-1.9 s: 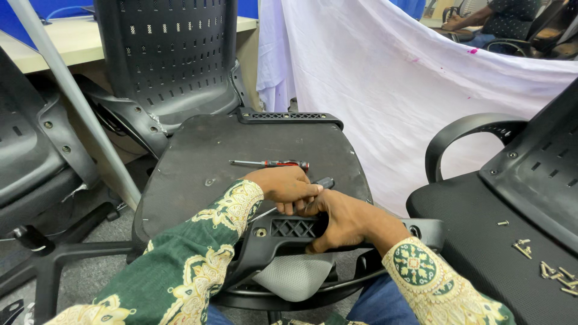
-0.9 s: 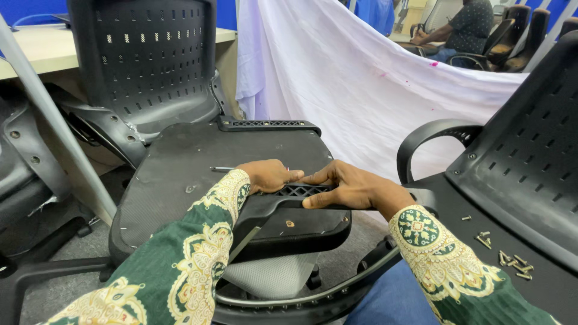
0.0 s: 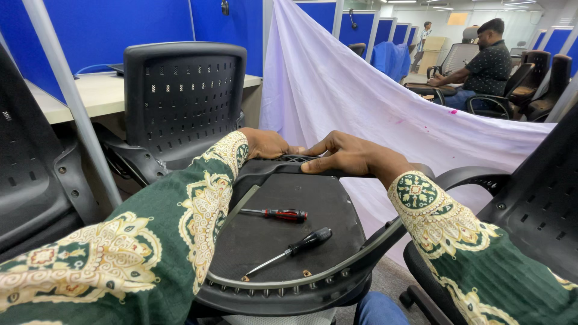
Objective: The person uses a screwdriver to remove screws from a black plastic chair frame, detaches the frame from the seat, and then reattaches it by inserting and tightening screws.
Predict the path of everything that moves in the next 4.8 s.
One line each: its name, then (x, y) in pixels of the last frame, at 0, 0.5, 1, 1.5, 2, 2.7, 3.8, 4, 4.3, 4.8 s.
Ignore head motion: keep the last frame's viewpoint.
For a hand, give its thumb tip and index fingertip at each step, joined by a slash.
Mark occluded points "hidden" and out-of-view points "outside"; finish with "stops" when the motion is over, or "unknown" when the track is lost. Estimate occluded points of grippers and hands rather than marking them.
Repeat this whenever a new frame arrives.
black plastic armrest frame: (289, 169) (324, 176) (327, 180) (341, 184) (366, 140) (363, 139) (323, 167) (314, 182) (315, 178) (310, 183)
red and black screwdriver: (278, 214) (278, 214) (278, 214) (278, 214) (278, 214) (278, 214) (278, 214) (307, 157) (307, 150) (300, 159)
black flathead screwdriver: (294, 249) (294, 249) (294, 249) (294, 249) (294, 249) (294, 249) (294, 249) (305, 192) (304, 191) (309, 211)
left hand: (302, 150)/(287, 163) (318, 156)/(298, 176) (318, 159)/(299, 179) (323, 163)/(305, 185) (353, 112)/(322, 140) (326, 143)/(316, 132) (298, 176)/(291, 154) (295, 191)/(288, 174) (296, 187)/(287, 170) (296, 190)/(286, 175)
right hand: (303, 171)/(302, 168) (316, 240)/(333, 273) (321, 265)/(335, 324) (346, 277)/outside (374, 247)/(364, 286) (345, 190)/(333, 213) (301, 219)/(300, 201) (302, 228)/(300, 211) (304, 225)/(300, 215) (309, 233)/(308, 232)

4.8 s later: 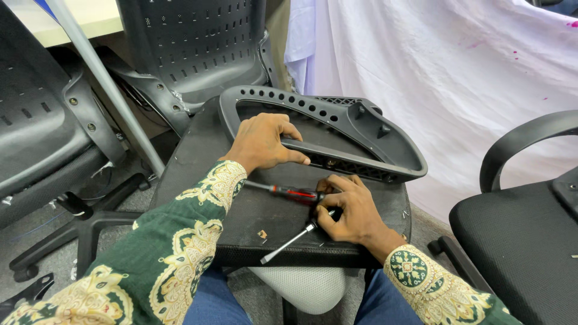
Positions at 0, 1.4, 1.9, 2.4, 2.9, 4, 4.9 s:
black plastic armrest frame: (323, 153) (322, 159) (322, 159) (312, 158) (317, 162) (309, 113) (291, 118)
red and black screwdriver: (289, 191) (313, 196) (315, 194) (326, 162) (309, 176) (345, 163) (316, 143)
black flathead screwdriver: (312, 225) (332, 207) (331, 205) (295, 194) (307, 206) stops
left hand: (307, 164)/(295, 144) (317, 205)/(306, 185) (318, 213)/(310, 208) (251, 194)/(254, 187) (272, 186)/(256, 147) (290, 203)/(277, 179) (305, 219)/(281, 195)
right hand: (321, 214)/(320, 212) (318, 209)/(325, 186) (323, 197)/(326, 189) (315, 171)/(335, 148) (299, 188)/(316, 161) (331, 168)/(342, 163) (320, 148)/(305, 135)

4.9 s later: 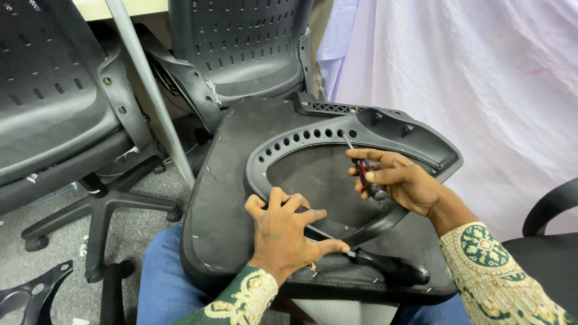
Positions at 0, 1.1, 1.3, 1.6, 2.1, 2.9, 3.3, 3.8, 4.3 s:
red and black screwdriver: (363, 168) (398, 165) (408, 171) (414, 177) (410, 182) (390, 180) (396, 183) (400, 192) (379, 181)
left hand: (347, 255)/(319, 220) (343, 189)/(329, 186) (341, 199)/(332, 191) (343, 212)/(343, 207) (350, 229)/(355, 218) (343, 232)/(342, 224) (341, 231)/(344, 221) (342, 233)/(342, 224) (339, 225)/(342, 219)
right hand: (370, 176)/(349, 155) (406, 129)/(393, 128) (481, 130)/(411, 148) (484, 132)/(422, 164) (471, 142)/(418, 173) (456, 113)/(411, 142) (471, 121)/(431, 153) (487, 128)/(455, 174) (393, 143)/(379, 124)

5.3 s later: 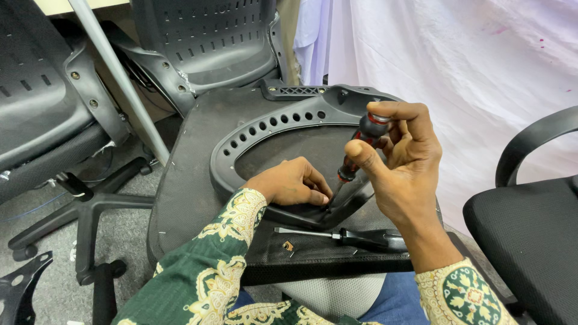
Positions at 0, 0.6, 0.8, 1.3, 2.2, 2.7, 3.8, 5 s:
black plastic armrest frame: (309, 121) (312, 111) (311, 106) (307, 113) (305, 115) (302, 116) (304, 120) (302, 123)
red and black screwdriver: (354, 160) (344, 143) (347, 134) (343, 145) (350, 151) (353, 150) (353, 154) (349, 153)
right hand: (345, 142)/(372, 114) (321, 145)/(345, 106) (323, 134)/(346, 98) (341, 130)/(349, 95) (341, 133)/(356, 100) (355, 137)/(369, 103) (353, 139)/(370, 100) (345, 136)/(361, 98)

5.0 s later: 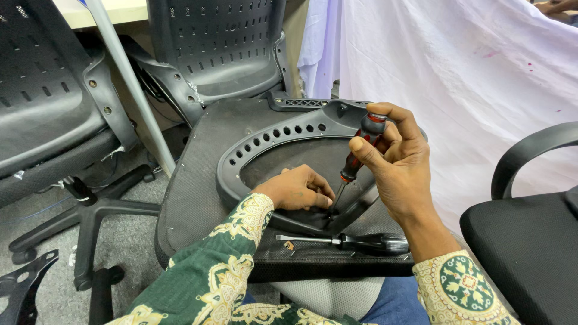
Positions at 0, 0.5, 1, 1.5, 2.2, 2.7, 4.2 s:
left hand: (328, 205)/(330, 203) (328, 207)/(329, 205) (322, 205)/(330, 200) (323, 205)/(330, 200) (326, 222)/(329, 210) (320, 210)/(329, 208) (323, 191)/(327, 199)

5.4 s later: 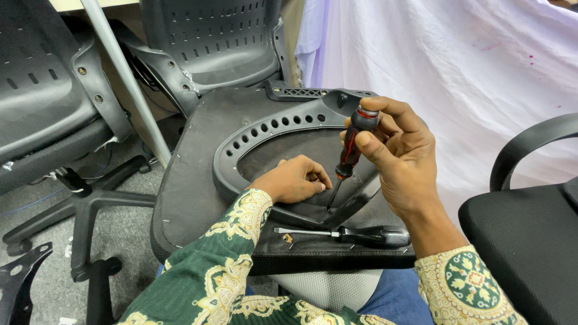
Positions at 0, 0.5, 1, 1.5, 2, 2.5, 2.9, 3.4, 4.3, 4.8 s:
red and black screwdriver: (350, 156) (349, 159) (359, 155) (357, 155) (358, 154) (358, 155) (358, 155) (362, 156) (366, 154) (360, 156)
left hand: (322, 189)/(327, 190) (324, 188)/(329, 188) (323, 188)/(328, 189) (323, 188)/(328, 188) (322, 189)/(328, 188) (324, 203)/(334, 195) (325, 202)/(333, 194) (323, 195)/(332, 191) stops
right hand: (359, 136)/(365, 105) (341, 144)/(362, 104) (367, 135)/(378, 103) (353, 140)/(371, 104) (360, 144)/(374, 105) (356, 143)/(373, 104) (359, 146)/(375, 103) (362, 138)/(377, 102) (365, 139)/(385, 102) (365, 139)/(380, 105)

